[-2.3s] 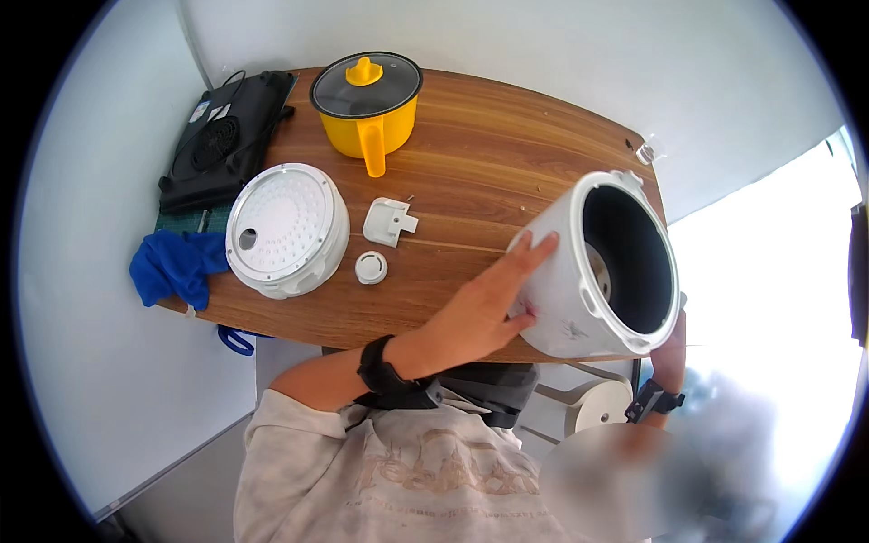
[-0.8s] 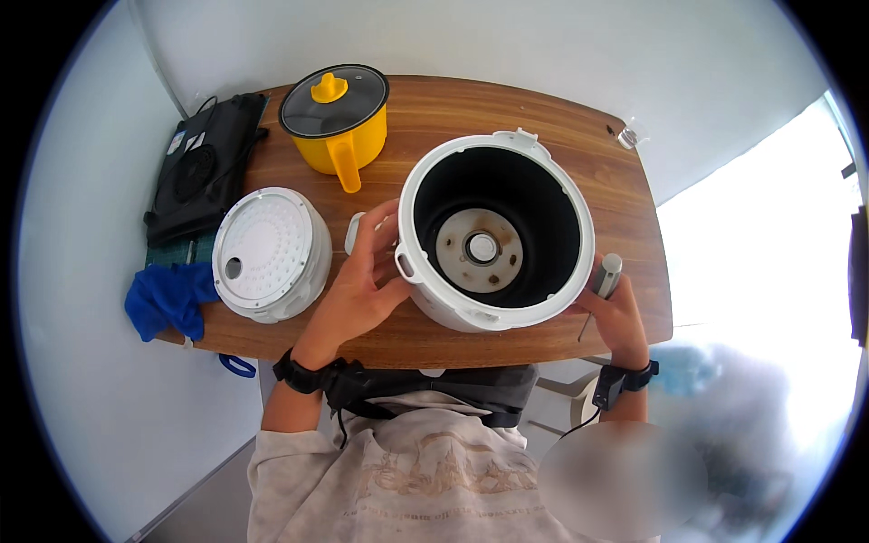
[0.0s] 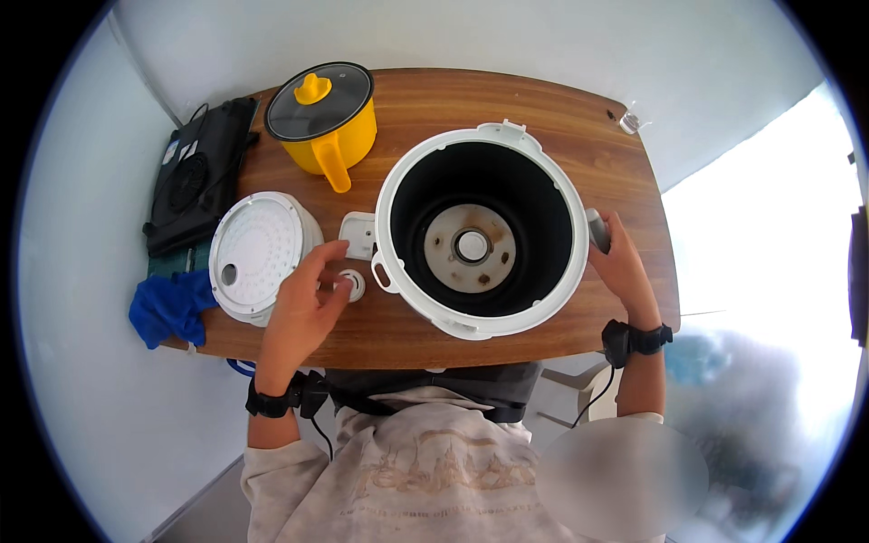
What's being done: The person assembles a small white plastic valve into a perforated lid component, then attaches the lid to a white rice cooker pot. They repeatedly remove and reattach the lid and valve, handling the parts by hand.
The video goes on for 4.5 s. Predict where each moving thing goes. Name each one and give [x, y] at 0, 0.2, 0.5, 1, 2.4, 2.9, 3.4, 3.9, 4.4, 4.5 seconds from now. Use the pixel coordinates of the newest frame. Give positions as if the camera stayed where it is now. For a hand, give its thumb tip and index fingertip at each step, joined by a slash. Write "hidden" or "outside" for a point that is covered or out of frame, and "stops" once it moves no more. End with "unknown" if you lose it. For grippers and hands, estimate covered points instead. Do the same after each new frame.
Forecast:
white rice cooker pot: [481, 231] [481, 231] [481, 231] [481, 231] [465, 200] [454, 181] stops
grey-handled screwdriver: [599, 233] [583, 239] [561, 246] stops
small white plastic valve: [350, 285] [350, 285] [349, 286] [351, 278] [388, 284] [388, 289] [417, 309] stops
left hand: [348, 286]/[344, 248] [338, 302]/[336, 266] [351, 305]/[347, 271] [359, 283]/[352, 246] [390, 300]/[377, 233] [388, 300]/[394, 269] [411, 300]/[423, 297] [407, 297]/[421, 295] stops
right hand: [580, 241]/[593, 220] [566, 240]/[576, 220] [561, 240]/[563, 214] [550, 251]/[551, 229] [531, 260]/[531, 225] [522, 269]/[529, 235] [415, 331]/[415, 290] [421, 325]/[418, 293] stops

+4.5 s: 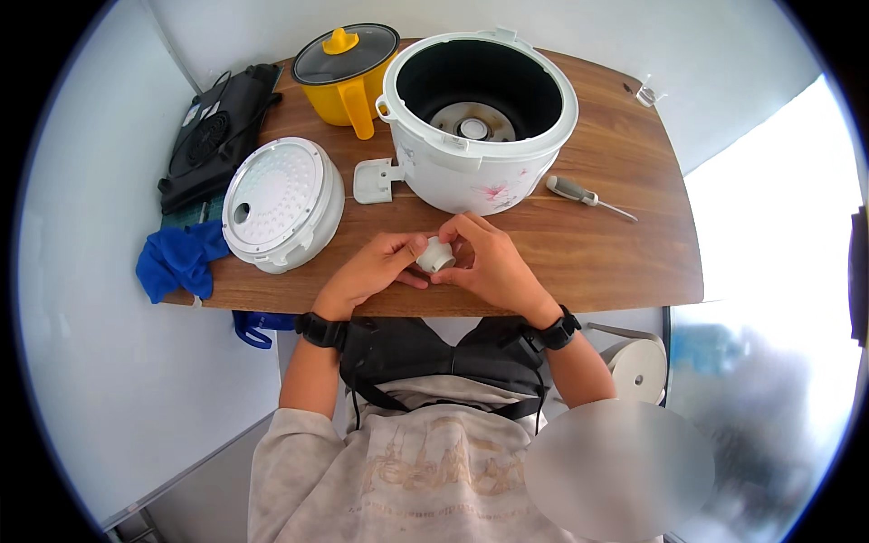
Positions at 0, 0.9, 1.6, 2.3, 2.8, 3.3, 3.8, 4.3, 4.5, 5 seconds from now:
white rice cooker pot: [478, 122] [478, 122] [478, 122] [478, 122] [478, 122] [478, 122] [478, 122] [475, 119] [468, 108] [467, 104]
small white plastic valve: [434, 254] [435, 258] [437, 260] [438, 261] [439, 271] [424, 253] [428, 248] [425, 244] [435, 246] [442, 242]
translucent white sealing ring: hidden hidden hidden hidden hidden [478, 271] [460, 260] stops
left hand: [424, 235]/[442, 243] [427, 241]/[446, 243] [429, 242]/[447, 243] [430, 245]/[444, 240] [434, 271]/[445, 253] [411, 235]/[428, 233] [418, 234]/[433, 226] [410, 226]/[432, 229] [422, 231]/[435, 226] [434, 217]/[438, 231]
right hand: [440, 277]/[443, 240] [435, 283]/[450, 244] [436, 283]/[454, 258] [444, 280]/[460, 262] [450, 289]/[451, 271] [488, 268]/[487, 254] [505, 247]/[500, 228] [489, 226]/[499, 206] [478, 213]/[491, 190] [449, 221]/[460, 241]

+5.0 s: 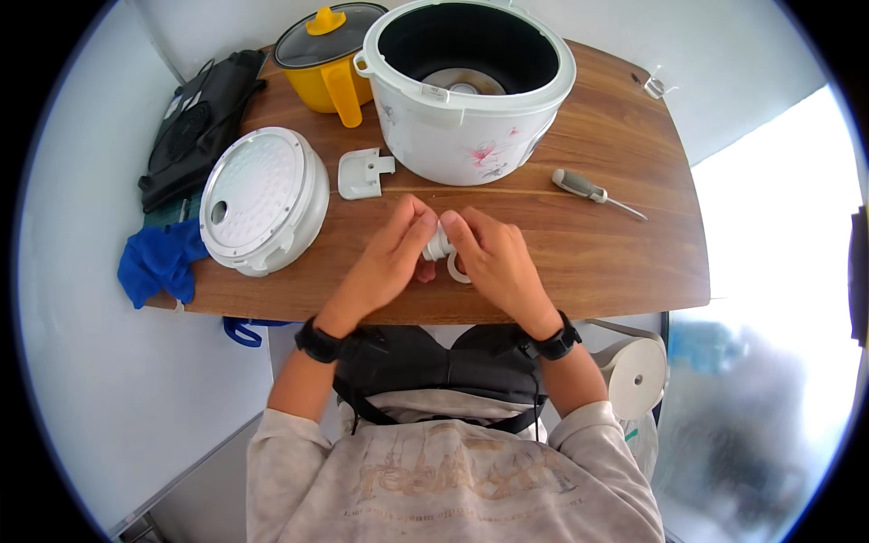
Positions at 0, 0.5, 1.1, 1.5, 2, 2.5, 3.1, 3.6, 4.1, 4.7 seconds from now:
small white plastic valve: [437, 242] [440, 245] [443, 245] [459, 244] [460, 259] [496, 258] [458, 273] [449, 272] [446, 273] [444, 278]
left hand: [428, 214]/[434, 228] [418, 221]/[432, 236] [431, 236]/[440, 228] [460, 282]/[456, 217] [453, 293]/[461, 237] [491, 276]/[494, 238] [454, 300]/[453, 256] [440, 300]/[448, 246] [440, 306]/[446, 239] [433, 303]/[448, 241]
right hand: [446, 219]/[458, 240] [440, 237]/[452, 239] [448, 255]/[461, 234] [472, 264]/[477, 224] [467, 281]/[481, 239] [503, 285]/[511, 243] [476, 295]/[472, 254] [473, 286]/[474, 253] [498, 263]/[488, 280] [501, 270]/[483, 274]

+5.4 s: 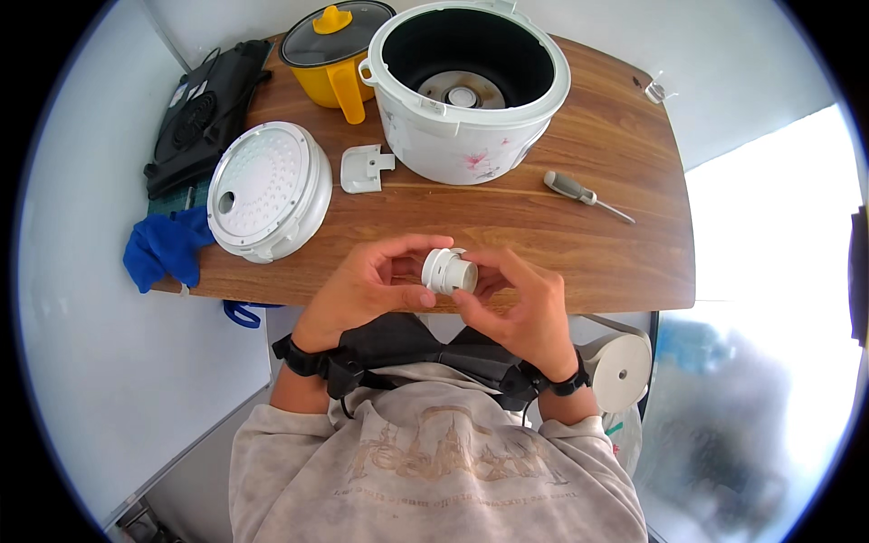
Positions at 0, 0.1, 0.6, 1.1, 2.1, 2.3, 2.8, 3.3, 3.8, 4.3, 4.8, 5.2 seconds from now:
small white plastic valve: [449, 271] [449, 271] [449, 280] [454, 277] [442, 281] [442, 281] [451, 292] [427, 267] [411, 258] [430, 264] [436, 272] [443, 262]
translucent white sealing ring: [459, 252] [459, 252] [459, 252] [459, 252] [459, 252] [459, 252] [459, 252] [459, 252] [461, 266] [452, 267] [447, 275] [447, 264]
left hand: [441, 302]/[447, 243] [440, 300]/[447, 243] [442, 308]/[452, 249] [455, 304]/[456, 253] [436, 311]/[441, 262] [438, 312]/[442, 257] [444, 321]/[452, 264] [426, 295]/[426, 248] [414, 285]/[412, 237] [430, 295]/[429, 237] [436, 301]/[438, 239] [439, 291]/[440, 222]
right hand: [459, 295]/[468, 259] [459, 294]/[468, 258] [456, 309]/[467, 265] [453, 292]/[470, 275] [448, 298]/[462, 280] [447, 300]/[460, 277] [453, 305]/[467, 292] [460, 268]/[465, 258] [459, 282]/[468, 246] [448, 293]/[452, 239] [447, 306]/[454, 246] [444, 294]/[458, 241]

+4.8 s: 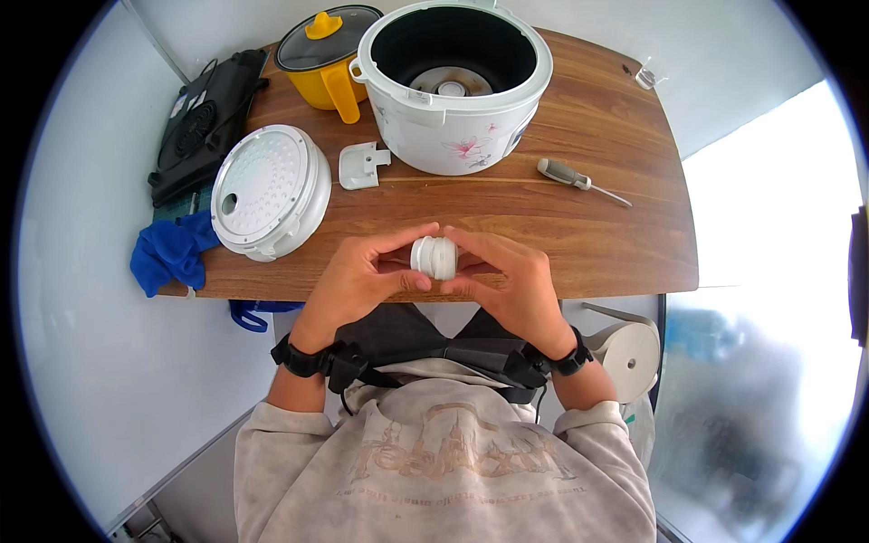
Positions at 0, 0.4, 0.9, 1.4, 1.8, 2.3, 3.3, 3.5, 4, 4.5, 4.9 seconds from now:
small white plastic valve: [433, 258] [439, 248] [435, 260] [442, 271] [441, 274] [442, 281] [444, 256] [440, 257] [428, 261] [425, 273] [431, 275]
left hand: [434, 286]/[435, 227] [437, 276]/[435, 211] [422, 268]/[436, 219] [418, 282]/[440, 238] [418, 276]/[441, 245] [423, 283]/[429, 259] [426, 281]/[435, 237] [431, 286]/[435, 238] [422, 289]/[423, 246] [217, 199]/[222, 190] [230, 184]/[224, 187]
right hand: [445, 291]/[449, 232] [442, 279]/[453, 226] [462, 270]/[445, 226] [460, 275]/[452, 245] [460, 274]/[455, 249] [458, 274]/[458, 258] [461, 272]/[451, 227] [456, 277]/[448, 229] [435, 286]/[428, 234] [419, 298]/[418, 247] [428, 301]/[426, 254]

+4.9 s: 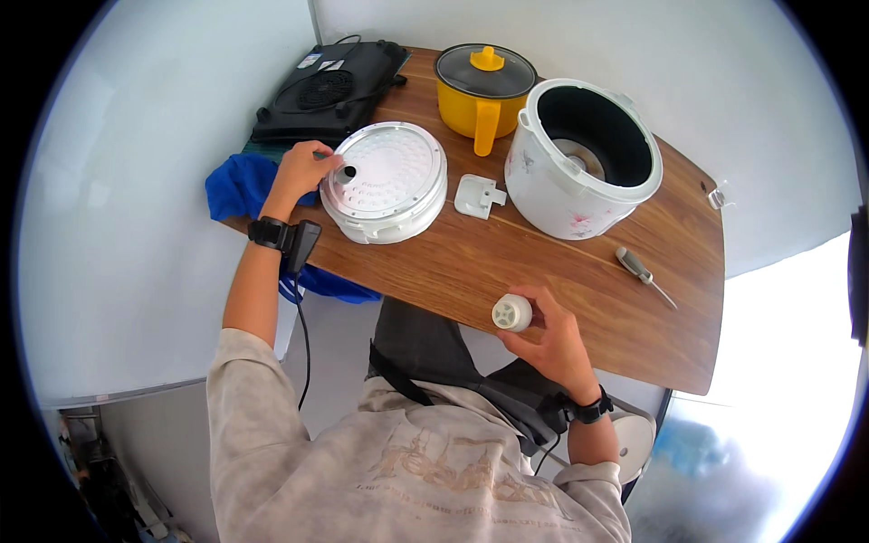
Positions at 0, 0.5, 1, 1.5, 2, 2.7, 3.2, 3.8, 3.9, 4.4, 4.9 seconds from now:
small white plastic valve: [512, 312] [514, 315] [522, 322] [541, 317] [593, 315] [602, 343] [592, 345] [586, 358] [577, 351] [554, 339] [677, 328]
round perforated inner lid: [384, 171] [383, 173] [389, 191] [387, 193] [489, 323] [532, 341] [531, 338] [547, 331] [548, 332] [551, 335] [552, 339]
left hand: [341, 157]/[332, 157] [335, 160]/[331, 152] [345, 166]/[353, 148] [324, 205]/[324, 156] [401, 343]/[433, 366] [473, 326]/[491, 269] [499, 308]/[500, 274] [516, 324]/[520, 291] [517, 324]/[522, 292] [518, 334]/[525, 296] [494, 310]/[509, 281]
right hand: [501, 333]/[514, 293] [502, 334]/[515, 295] [508, 339]/[525, 302] [523, 333]/[537, 295] [620, 308]/[578, 301] [589, 350]/[596, 330] [570, 357]/[595, 330] [560, 371]/[597, 336] [553, 369]/[586, 331] [534, 357]/[564, 315] [679, 333]/[679, 313]

